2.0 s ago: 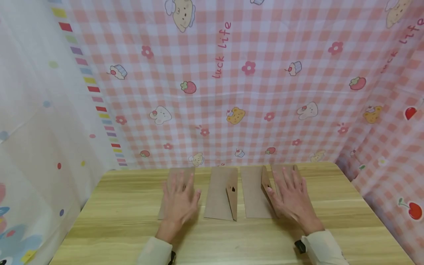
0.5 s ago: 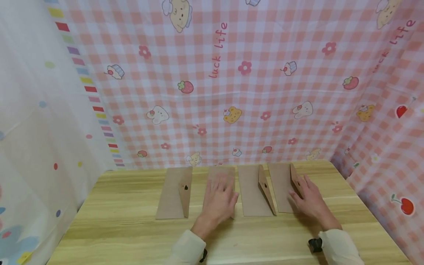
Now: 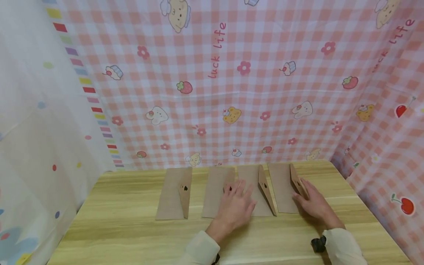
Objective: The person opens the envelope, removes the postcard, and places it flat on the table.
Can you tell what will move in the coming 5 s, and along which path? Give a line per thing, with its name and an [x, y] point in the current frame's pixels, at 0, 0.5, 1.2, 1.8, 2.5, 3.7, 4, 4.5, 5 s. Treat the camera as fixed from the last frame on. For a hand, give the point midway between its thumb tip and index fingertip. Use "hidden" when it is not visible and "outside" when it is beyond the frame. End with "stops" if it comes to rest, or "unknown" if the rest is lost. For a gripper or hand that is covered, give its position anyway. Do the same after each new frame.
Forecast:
left hand: [251, 190] [268, 200] [288, 213] [289, 217] [288, 219] unknown
right hand: [292, 184] [292, 183] [292, 183] [292, 185] [293, 183] [302, 182] [305, 183] [304, 185] [299, 184]

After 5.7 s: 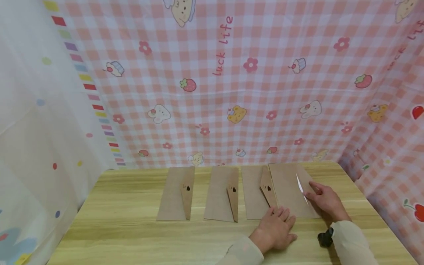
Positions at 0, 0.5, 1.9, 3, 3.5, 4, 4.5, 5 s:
white postcard with blue print: [300, 187] [300, 187] [303, 189] [305, 189] [306, 189] stops
right hand: [301, 184] [301, 185] [302, 185] [302, 185] [306, 186] [307, 187] [311, 185] [311, 185]

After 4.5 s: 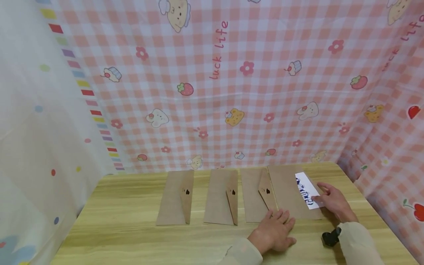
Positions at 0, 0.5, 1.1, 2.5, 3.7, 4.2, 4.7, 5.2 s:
white postcard with blue print: [307, 191] [308, 191] [309, 191] [312, 192] [317, 193] [317, 193] [320, 192] [320, 190]
right hand: [310, 187] [310, 186] [312, 186] [315, 185] [317, 185] [318, 184] [323, 183] [323, 181]

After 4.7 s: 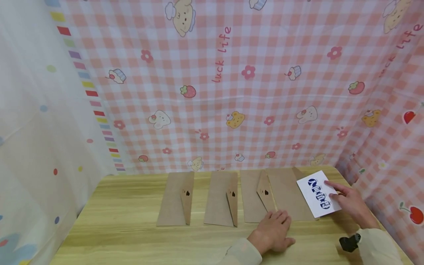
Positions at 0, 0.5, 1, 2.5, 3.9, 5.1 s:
white postcard with blue print: [319, 194] [319, 193] [320, 195] [329, 212] [329, 229] [327, 242]
right hand: [321, 185] [321, 183] [322, 185] [323, 196] [325, 209] [320, 222]

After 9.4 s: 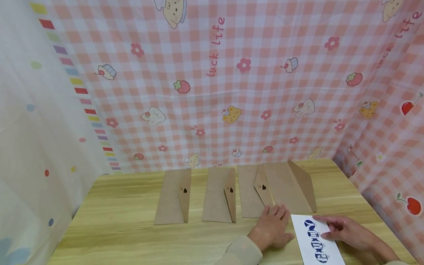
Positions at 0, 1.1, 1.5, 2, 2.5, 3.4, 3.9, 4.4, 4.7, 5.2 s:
right hand: [312, 222] [312, 222] [312, 221] [311, 220] [311, 218] [307, 204] [299, 199] [285, 195] [276, 192] [265, 188]

